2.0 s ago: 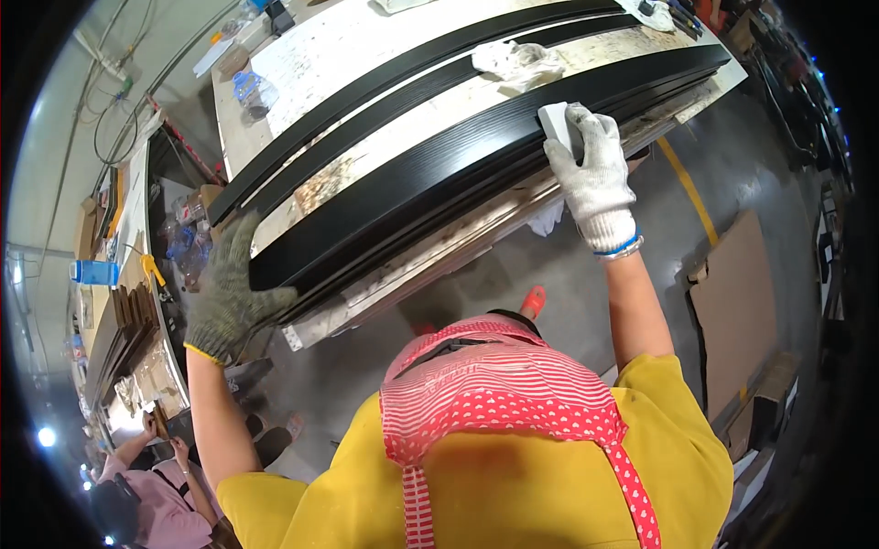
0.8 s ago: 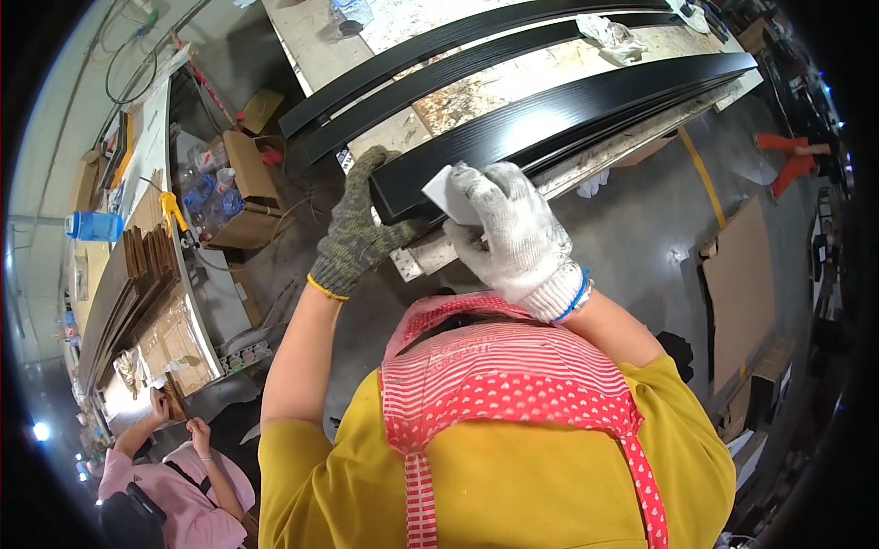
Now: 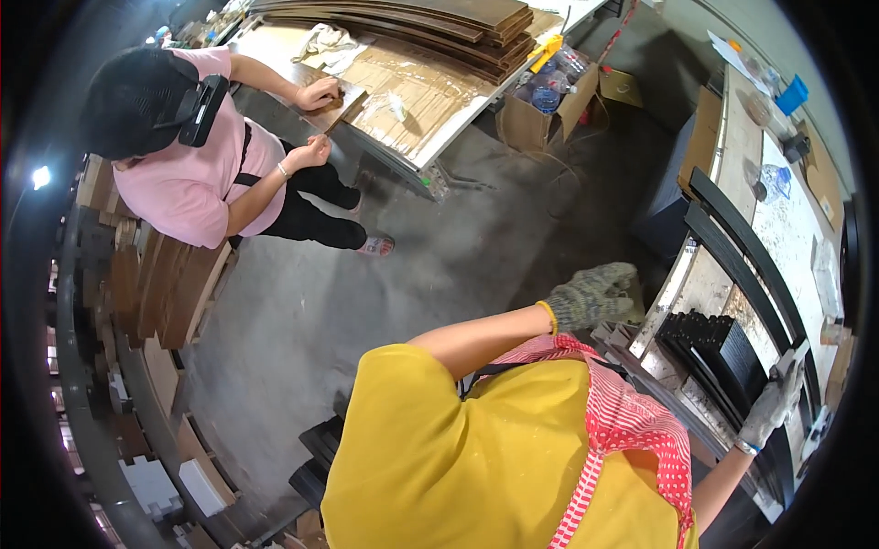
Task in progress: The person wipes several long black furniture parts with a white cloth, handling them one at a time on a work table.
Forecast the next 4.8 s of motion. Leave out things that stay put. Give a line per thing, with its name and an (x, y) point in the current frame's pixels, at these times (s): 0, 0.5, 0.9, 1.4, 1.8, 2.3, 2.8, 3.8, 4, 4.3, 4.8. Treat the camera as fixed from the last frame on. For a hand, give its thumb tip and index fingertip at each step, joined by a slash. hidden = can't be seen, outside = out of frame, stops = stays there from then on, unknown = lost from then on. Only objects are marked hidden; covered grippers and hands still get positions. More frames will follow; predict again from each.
left hand: (629, 308)/(629, 272) (602, 326)/(606, 303) (588, 349)/(595, 325) (588, 335)/(592, 334) (588, 340)/(590, 335) (588, 339)/(589, 337) (582, 336)/(581, 336) (583, 340)/(586, 335) (579, 338)/(580, 333) (563, 309)/(560, 306) (384, 207)/(383, 204)

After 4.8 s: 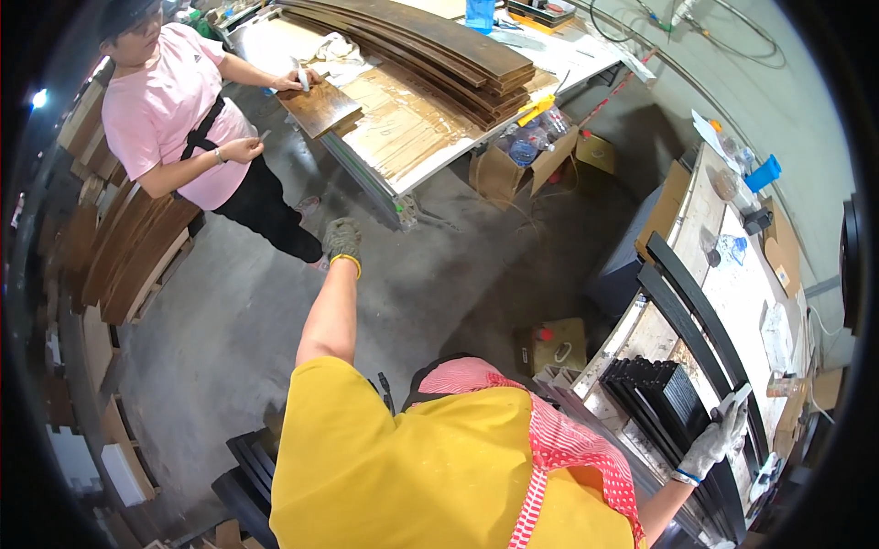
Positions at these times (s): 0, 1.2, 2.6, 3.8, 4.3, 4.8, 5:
left hand: (352, 225)/(352, 222) (384, 206)/(385, 205) (447, 331)/(445, 327) (457, 340)/(454, 333) stops

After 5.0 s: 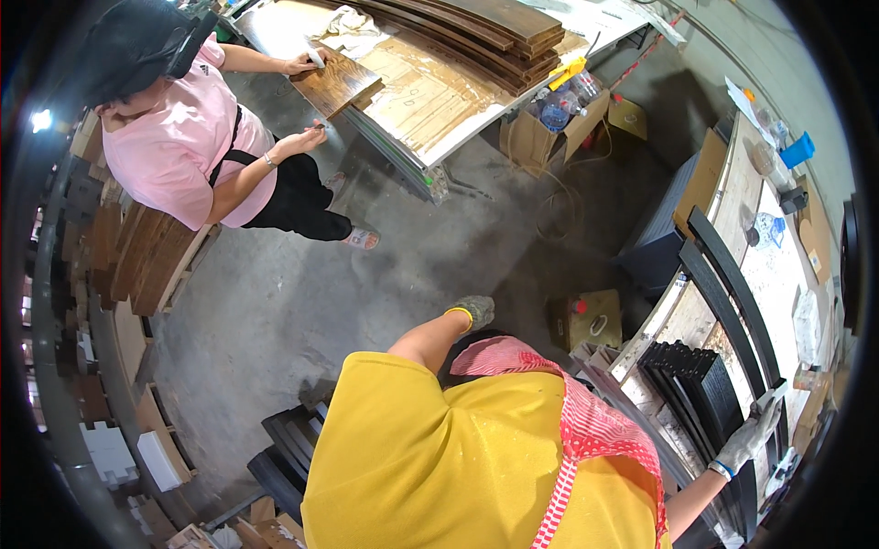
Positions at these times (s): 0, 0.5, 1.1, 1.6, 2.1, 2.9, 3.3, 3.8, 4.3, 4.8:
white sanding block: (773, 394) (771, 400) (772, 401) (772, 401) (772, 399) (772, 397) (771, 396) (772, 395) (774, 397) (769, 432)
left hand: (492, 317)/(489, 311) (487, 321)/(484, 317) (492, 319)/(490, 314) (495, 319)/(493, 314) (492, 322)/(489, 316) (494, 317)/(491, 312) (494, 319)/(491, 313) (493, 312)/(492, 308) (623, 340)/(635, 328) (697, 457)/(716, 451)
right hand: (758, 420)/(774, 398) (756, 424)/(774, 403) (755, 427)/(773, 404) (757, 424)/(774, 402) (759, 424)/(774, 403) (760, 422)/(775, 400) (760, 420)/(775, 399) (759, 419)/(775, 397) (771, 413)/(776, 399) (772, 441)/(771, 436)

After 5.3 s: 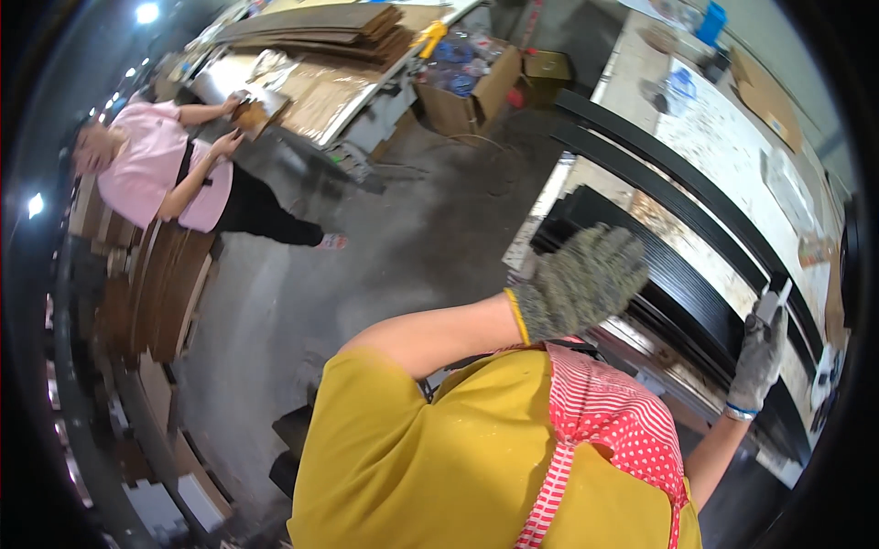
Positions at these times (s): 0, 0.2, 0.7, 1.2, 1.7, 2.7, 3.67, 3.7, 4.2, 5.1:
white sanding block: (773, 298) (761, 255) (615, 180) (581, 173) (620, 168) (759, 329) (803, 412) (806, 413) (809, 433) hidden
left hand: (619, 298)/(640, 268) (623, 304)/(644, 271) (613, 307)/(635, 269) (611, 304)/(632, 272) (609, 308)/(632, 277) (628, 297)/(647, 271) (761, 394)/(766, 386) (762, 393)/(767, 385) (765, 405)/(768, 391) (777, 403)/(774, 390)
right hand: (771, 313)/(772, 298) (761, 275)/(760, 254) (638, 198)/(623, 165) (599, 184)/(582, 166) (617, 169)/(625, 164) (757, 329)/(755, 332) (800, 416)/(798, 419) (801, 418)/(800, 421) (806, 444)/(807, 439) unknown

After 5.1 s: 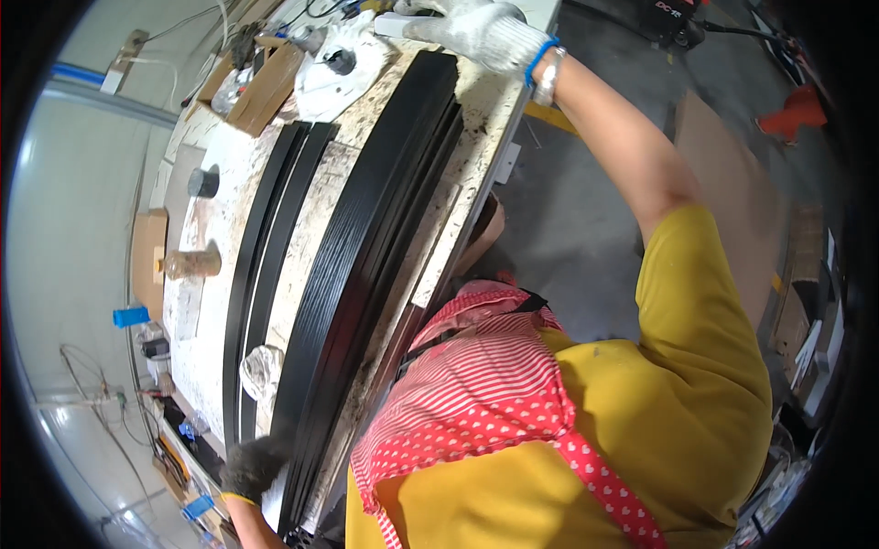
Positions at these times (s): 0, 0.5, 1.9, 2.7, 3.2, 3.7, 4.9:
white sanding block: (397, 25) (346, 76) (341, 103) (339, 108) (334, 43) (493, 11) (429, 44)
crumpled white cloth: (261, 372) (264, 383) (279, 428) (265, 499) (317, 338) (424, 36) (370, 63)
long wide black curved board: (315, 316) (315, 316) (315, 316) (315, 316) (315, 316) (315, 316) (317, 297)
left hand: (287, 450)/(284, 443) (271, 419)/(252, 403) (281, 453)/(258, 450) (272, 504)/(259, 508) (312, 359)/(287, 328) (432, 47)/(405, 31) (300, 347)/(281, 319)
right hand: (412, 30)/(409, 19) (397, 76)/(354, 79) (382, 109)/(351, 107) (355, 126)/(356, 96) (339, 55)/(342, 37) (492, 38)/(482, 23) (449, 46)/(437, 33)

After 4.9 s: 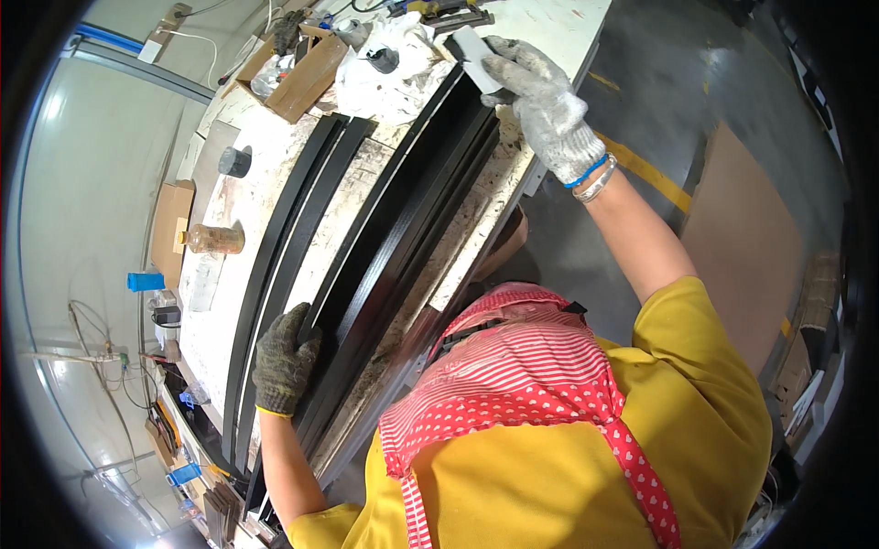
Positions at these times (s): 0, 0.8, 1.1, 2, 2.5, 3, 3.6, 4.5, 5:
white sanding block: (475, 59) (318, 15) (332, 48) (381, 52) (389, 52) (379, 56) (383, 53) (357, 123) (368, 144)
long wide black curved board: (334, 288) (329, 272) (326, 284) (284, 365) (275, 363) (282, 364) (282, 364) (343, 314) (356, 302)
left hand: (315, 336)/(300, 307) (294, 320)/(301, 323) (299, 325)/(308, 321) (322, 313)/(323, 313) (320, 291)/(334, 291) (320, 286)/(337, 265) (319, 292)/(338, 274) (317, 359)/(300, 316) (323, 356)/(290, 322)
right hand: (495, 64)/(484, 48) (322, 3)/outside (335, 56)/(340, 37) (392, 56)/(369, 47) (396, 58)/(396, 43) (392, 73)/(393, 54) (394, 68)/(396, 48) (350, 130)/(369, 111) (369, 147)/(377, 129)

